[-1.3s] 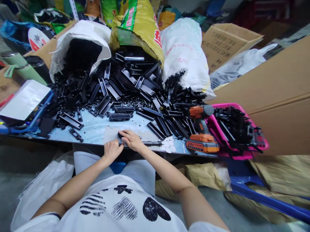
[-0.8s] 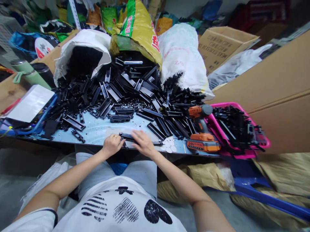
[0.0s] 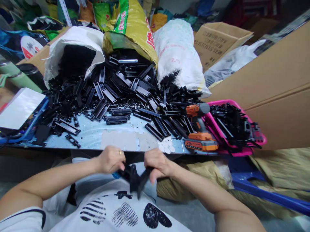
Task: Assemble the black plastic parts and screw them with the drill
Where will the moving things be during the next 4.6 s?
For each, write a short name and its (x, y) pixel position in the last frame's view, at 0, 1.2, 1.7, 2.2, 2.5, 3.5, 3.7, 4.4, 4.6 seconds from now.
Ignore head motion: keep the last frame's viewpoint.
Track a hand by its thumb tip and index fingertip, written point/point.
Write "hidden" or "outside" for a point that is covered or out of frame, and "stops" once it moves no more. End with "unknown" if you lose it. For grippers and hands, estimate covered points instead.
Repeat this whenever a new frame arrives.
black plastic hinged bar: (133, 177) (114, 129) stops
black plastic hinged bar: hidden (137, 133) (128, 142) (129, 136) (127, 137) (119, 138) (120, 139) (123, 140) (126, 139)
black plastic arm piece: hidden hidden hidden hidden hidden (141, 131) (136, 145) (139, 143) (141, 142)
left hand: (125, 164)/(124, 163) (73, 139)/(66, 141) (111, 132)/(113, 128) (122, 138)/(124, 131) (122, 137)/(124, 128) (125, 140)/(128, 136) (129, 141)/(131, 136) (134, 146)/(133, 135) (135, 113)/(136, 110)
right hand: (150, 178)/(148, 169) (137, 131)/(139, 132) (123, 145)/(122, 138) (128, 136)/(124, 128) (128, 137)/(126, 126) (147, 131)/(147, 129) (137, 148)/(139, 145) (138, 144)/(141, 141) (141, 145)/(142, 142)

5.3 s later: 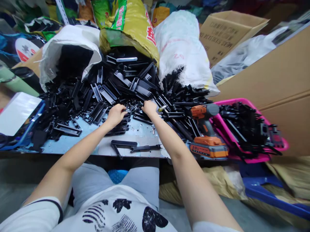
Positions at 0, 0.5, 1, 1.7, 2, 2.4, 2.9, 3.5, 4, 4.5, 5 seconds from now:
black plastic hinged bar: (124, 144) (123, 145) (124, 145) (121, 145) (121, 145) (129, 145) (127, 154) (123, 184) (118, 148) (115, 136) (110, 134)
black plastic arm piece: (146, 148) (146, 148) (146, 148) (146, 148) (146, 148) (141, 149) (136, 158) hidden hidden hidden hidden
left hand: (126, 112)/(126, 110) (110, 142)/(113, 143) (112, 142)/(115, 138) (115, 150)/(112, 152) (120, 151)/(117, 154) (126, 152)/(127, 143) (124, 147)/(118, 150) (123, 197)/(129, 172) (124, 154)/(123, 142) (122, 140)/(122, 127) (121, 137)/(120, 125)
right hand: (143, 106)/(144, 105) (138, 117)/(139, 115) (138, 143)/(137, 145) (120, 151)/(118, 140) (113, 148)/(110, 140) (137, 152)/(142, 140) (138, 160)/(144, 155) (120, 152)/(113, 146) (109, 107)/(110, 107) (110, 114)/(113, 112) (109, 112)/(109, 110)

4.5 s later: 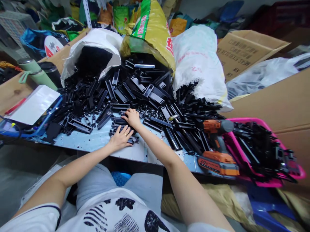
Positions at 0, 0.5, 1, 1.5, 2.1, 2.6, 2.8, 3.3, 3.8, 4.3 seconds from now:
black plastic hinged bar: hidden hidden hidden (137, 111) (141, 142) (140, 145) (138, 144) (134, 149) (135, 149) (127, 149)
black plastic arm piece: hidden hidden hidden hidden hidden hidden hidden hidden (184, 105) (143, 159)
left hand: (132, 144)/(133, 131) (131, 140)/(131, 128) (133, 141)/(132, 130) (113, 105)/(116, 105) (133, 140)/(137, 130) (135, 144)/(140, 136) (133, 143)/(136, 134) (127, 147)/(122, 141) (126, 144)/(123, 142) (136, 151)/(137, 146)
right hand: (122, 116)/(125, 114) (121, 114)/(121, 112) (112, 111)/(110, 109) (136, 101)/(135, 105) (140, 140)/(137, 128) (137, 151)/(141, 135) (135, 149)/(138, 135) (180, 105)/(183, 101) (184, 100)/(184, 102) (150, 164)/(152, 159)

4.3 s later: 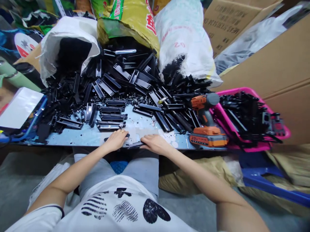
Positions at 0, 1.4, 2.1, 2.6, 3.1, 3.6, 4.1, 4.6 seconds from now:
black plastic hinged bar: (119, 137) (125, 140) (124, 139) (125, 138) (125, 141) (125, 139) (124, 139) (131, 136)
black plastic arm piece: (137, 144) (145, 145) (145, 145) (145, 145) (145, 145) (145, 145) (146, 141) (147, 136)
left hand: (127, 137)/(128, 133) (134, 103)/(135, 104) (112, 135)/(111, 138) (112, 133)/(111, 134) (112, 138)/(111, 140) (112, 138)/(112, 140) (114, 133)/(113, 133) (132, 142)/(131, 133)
right hand: (141, 147)/(144, 142) (149, 108)/(148, 107) (141, 109)/(140, 110) (133, 130)/(137, 132) (134, 132)/(136, 133) (135, 133)/(136, 132) (136, 141)/(133, 140) (135, 143)/(133, 133)

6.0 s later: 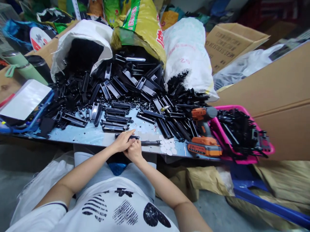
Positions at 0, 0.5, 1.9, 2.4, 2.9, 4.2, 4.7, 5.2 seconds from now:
orange and grey cordless drill: (205, 130) (205, 130) (204, 131) (166, 110) (127, 89) (121, 93) (115, 100) (106, 110)
black plastic hinged bar: (130, 138) (134, 141) (112, 136) stops
left hand: (135, 138)/(136, 130) (132, 143)/(135, 137) (131, 119)/(123, 112) (135, 114)/(128, 107) (137, 117)/(130, 108) (137, 118)/(129, 109) (131, 134)/(122, 119) (130, 134)/(122, 120)
right hand: (123, 146)/(126, 145) (134, 145)/(139, 140) (199, 118)/(198, 123) unknown

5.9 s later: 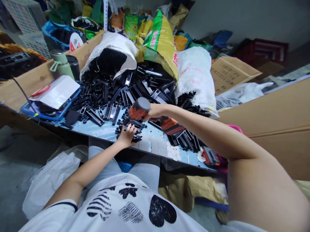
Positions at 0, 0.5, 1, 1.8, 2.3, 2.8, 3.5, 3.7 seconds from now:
orange and grey cordless drill: hidden hidden (168, 105) (168, 112) (167, 119) (165, 126) (205, 142) (226, 144)

